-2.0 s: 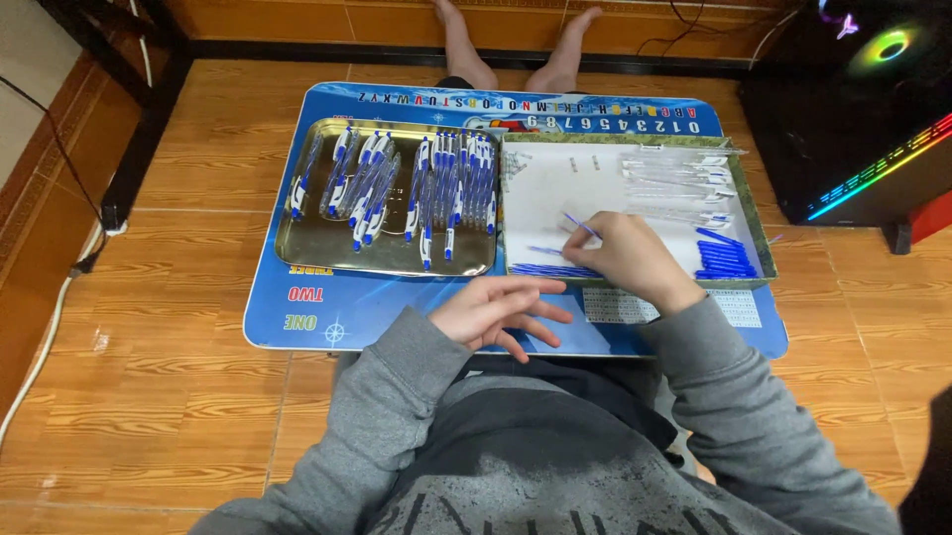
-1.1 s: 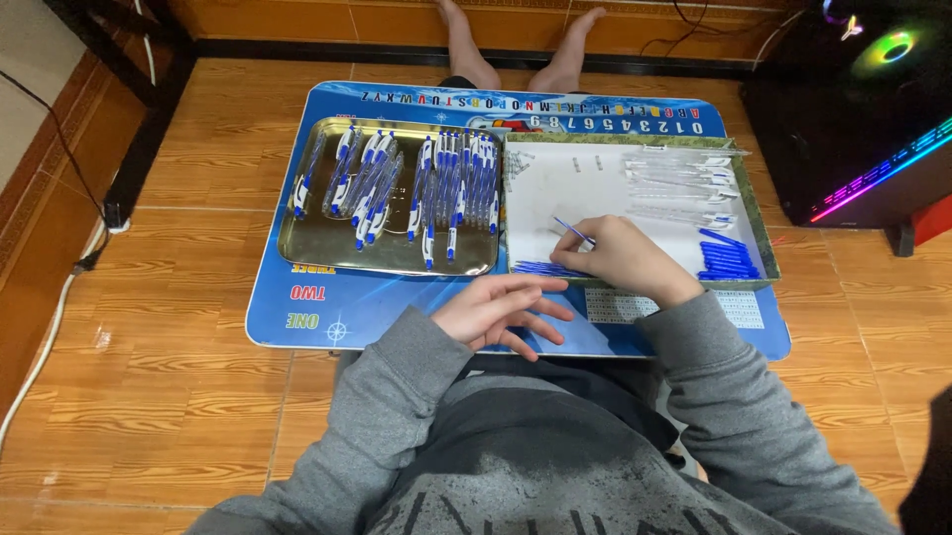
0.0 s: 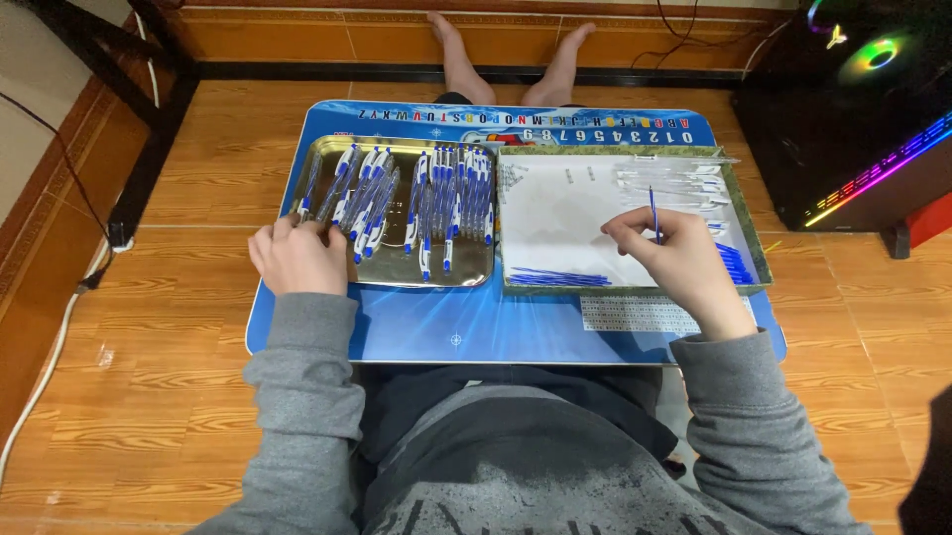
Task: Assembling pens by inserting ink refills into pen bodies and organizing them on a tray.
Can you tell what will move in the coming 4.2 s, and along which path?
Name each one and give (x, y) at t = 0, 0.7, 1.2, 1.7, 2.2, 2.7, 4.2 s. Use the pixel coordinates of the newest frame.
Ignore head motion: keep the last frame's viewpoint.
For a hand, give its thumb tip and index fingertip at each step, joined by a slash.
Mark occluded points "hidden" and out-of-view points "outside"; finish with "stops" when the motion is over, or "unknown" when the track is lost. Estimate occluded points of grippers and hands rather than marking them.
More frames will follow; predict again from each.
blue ink refill used as a tool: (654, 217) (636, 233) (640, 240) (571, 274) (561, 274) (603, 250) (741, 272)
clear pen with white clip: (335, 201) (352, 217) (482, 298) (518, 273) (510, 260) (527, 284) (506, 314)
blue pen plunger: hidden hidden hidden hidden (464, 231) (506, 233) (712, 278)
left hand: (332, 231)/(323, 228) (330, 177)/(328, 177) (489, 233)/(515, 239) (497, 233)/(503, 222) (505, 238)/(502, 226) (539, 263)/(533, 246) (520, 296)/(531, 287)
right hand: (616, 231)/(607, 226) (596, 243)/(586, 240) (613, 233)/(563, 263) (549, 257)/(521, 251) (542, 262)/(516, 259) (592, 234)/(550, 236) (727, 277)/(731, 269)

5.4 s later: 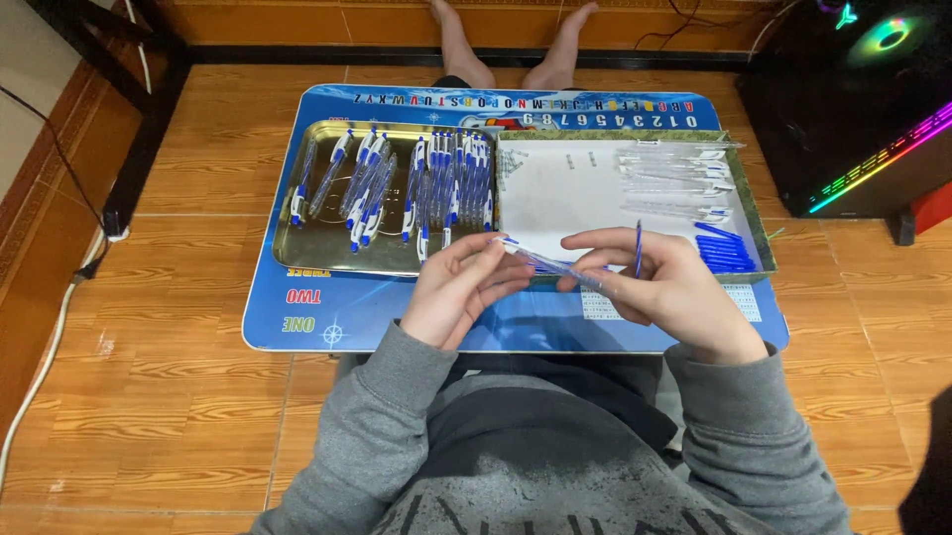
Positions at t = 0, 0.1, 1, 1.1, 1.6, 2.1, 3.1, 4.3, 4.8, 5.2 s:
blue ink refill used as a tool: (638, 250) (642, 241) (678, 173) (682, 167) (689, 183) (697, 177) (607, 192) (544, 149) (554, 213) (542, 221)
clear pen with white clip: (553, 265) (563, 259) (668, 136) (655, 161) (668, 178) (667, 183) hidden hidden hidden hidden
blue ink refill: hidden hidden (540, 241) (537, 237) (543, 241) (547, 242) (547, 241) (546, 233) (496, 222) (486, 223)
left hand: (494, 245)/(505, 238) (498, 250)/(508, 245) (520, 292)/(538, 290) (519, 290)/(537, 288) (522, 293)/(539, 289) (524, 296)/(541, 291) (524, 286)/(541, 284) (522, 279)/(541, 280) (501, 261)/(529, 260) (513, 269)/(535, 278)
right hand: (595, 281)/(572, 242) (589, 274)/(573, 245) (671, 151)/(678, 132) (669, 178)/(671, 155) (682, 189)/(690, 176) (689, 186)/(696, 170) (575, 196)/(554, 201) (524, 169)/(522, 168) (521, 226)/(510, 217) (511, 252)/(506, 236)

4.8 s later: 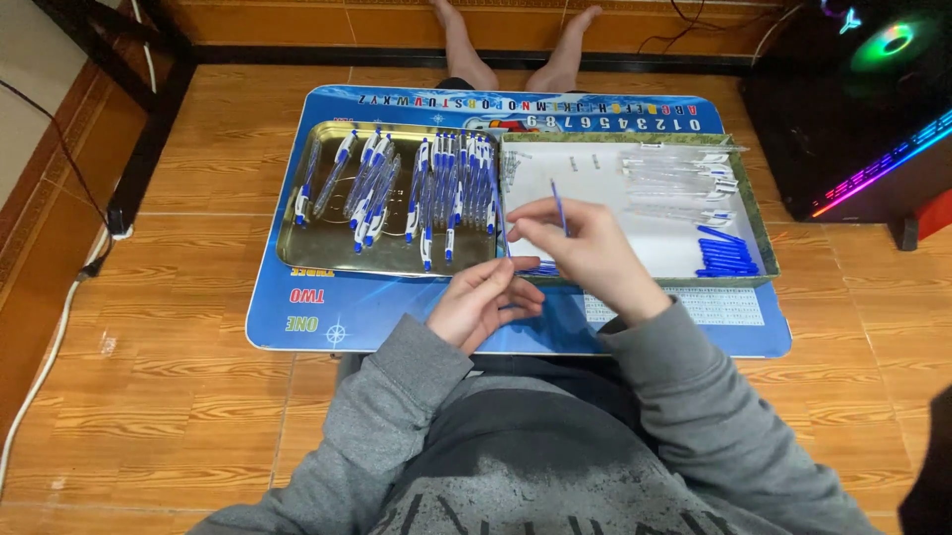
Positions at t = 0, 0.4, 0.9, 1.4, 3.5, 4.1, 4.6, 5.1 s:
blue ink refill used as a tool: (561, 211) (548, 219) (586, 228) (576, 244) hidden (820, 180) (754, 196) (641, 208)
clear pen with white clip: (361, 166) (361, 166) (361, 166) (361, 166) (361, 166) (382, 190) (421, 152) (573, 257)
blue ink refill: (501, 220) (492, 221) (553, 243) (546, 266) hidden hidden hidden hidden
left hand: (506, 259)/(534, 258) (518, 267)/(540, 276) (521, 269)/(545, 269) (522, 270)/(546, 269) (387, 201)/(382, 190) (372, 205)/(369, 193) (393, 190)/(401, 175) (568, 246)/(577, 228)
right hand: (528, 224)/(516, 215) (517, 250)/(511, 234) (584, 249)/(585, 247) (568, 264)/(565, 258) (942, 18)/(932, 47) (823, 156)/(762, 140) (712, 192)/(680, 190) (587, 211)/(583, 229)

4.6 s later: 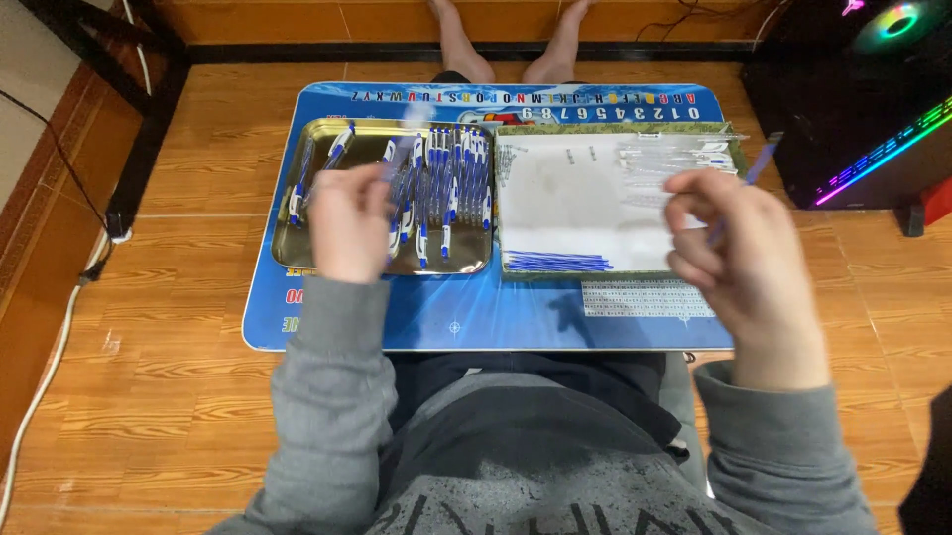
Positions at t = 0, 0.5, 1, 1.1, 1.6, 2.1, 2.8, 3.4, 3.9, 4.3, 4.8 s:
blue ink refill used as a tool: (744, 186) (629, 201) (603, 231) (607, 233) (606, 211) (625, 199) (714, 227) (735, 268) (738, 271) (646, 267) (702, 125)
clear pen with white clip: (402, 152) (554, 254) (532, 239) (529, 234) (534, 231) (535, 244) (545, 278) (538, 279) (545, 287) (567, 253) (631, 125)
blue pen plunger: hidden (594, 201) (492, 176) (486, 174) (511, 179) (559, 200) (659, 211) (717, 260) (718, 265) hidden hidden
left hand: (383, 190)/(390, 174) (558, 242)/(568, 224) (518, 211)/(508, 197) (517, 211)/(506, 200) (546, 228)/(524, 204) (556, 243)/(539, 224) (555, 267)/(568, 253) (544, 262)/(557, 225) (519, 247)/(522, 213) (491, 230)/(494, 228) (503, 244)/(515, 248)
right hand: (700, 182)/(669, 182) (575, 206)/(572, 224) (576, 221)/(539, 212) (576, 222)/(540, 212) (598, 207)/(557, 206) (594, 211)/(563, 197) (655, 223)/(653, 215) (709, 271)/(708, 268) (711, 273)/(714, 270) (591, 272)/(575, 235) (637, 124)/(617, 121)

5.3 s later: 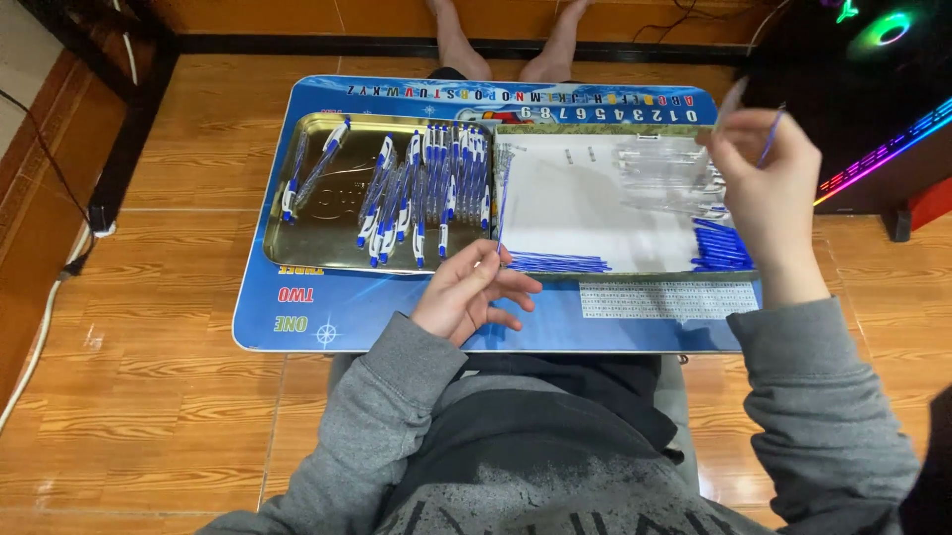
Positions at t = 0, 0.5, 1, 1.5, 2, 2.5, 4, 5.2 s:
blue ink refill used as a tool: (771, 137) (687, 183) (669, 155) (560, 81) (540, 126) (531, 132) (567, 173) (539, 238)
clear pen with white clip: (717, 134) (675, 179) hidden hidden hidden hidden hidden hidden
blue ink refill: (503, 205) (459, 114) (467, 130) (490, 145) (486, 141) (489, 143) (530, 186) (537, 266)
left hand: (492, 254)/(508, 257) (456, 168)/(467, 168) (460, 176)/(469, 180) (471, 190)/(478, 188) (471, 191)/(478, 189) (470, 188)/(478, 188) (469, 191)/(478, 184) (353, 199)/(340, 183)
right hand: (712, 140)/(726, 122) (682, 191)/(682, 177) (621, 161)/(621, 160) (523, 92)/(513, 89) (521, 145)/(523, 156) (510, 151)/(511, 158) (548, 202)/(547, 191) (533, 258)/(530, 250)

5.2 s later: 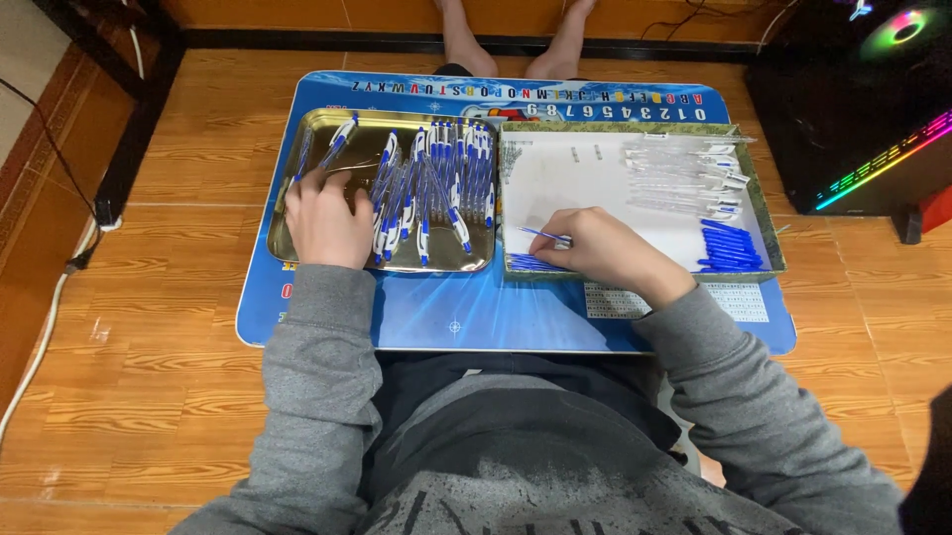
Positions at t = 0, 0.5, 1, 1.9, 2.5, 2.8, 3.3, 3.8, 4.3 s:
blue ink refill used as a tool: (547, 235) (543, 227) (544, 232) (567, 197) (624, 186) (608, 182) (582, 162) (588, 164) (592, 154)
clear pen with white clip: (300, 168) (299, 169) (298, 176) (343, 135) (531, 211) (526, 180) (520, 151) (519, 160) (530, 164)
left hand: (360, 194)/(347, 178) (320, 197)/(316, 186) (304, 198)/(295, 184) (333, 176)/(334, 144) (515, 224)/(522, 193) (517, 188)/(511, 159) (511, 146)/(508, 143) (506, 151)/(507, 147) (536, 175)/(529, 154)
right hand: (541, 255)/(537, 248) (540, 248)/(535, 240) (542, 248)/(539, 240) (545, 209)/(536, 207) (601, 172)/(575, 190) (586, 171)/(554, 180) (557, 156)/(530, 154) (555, 158)/(527, 157) (575, 147)/(545, 152)

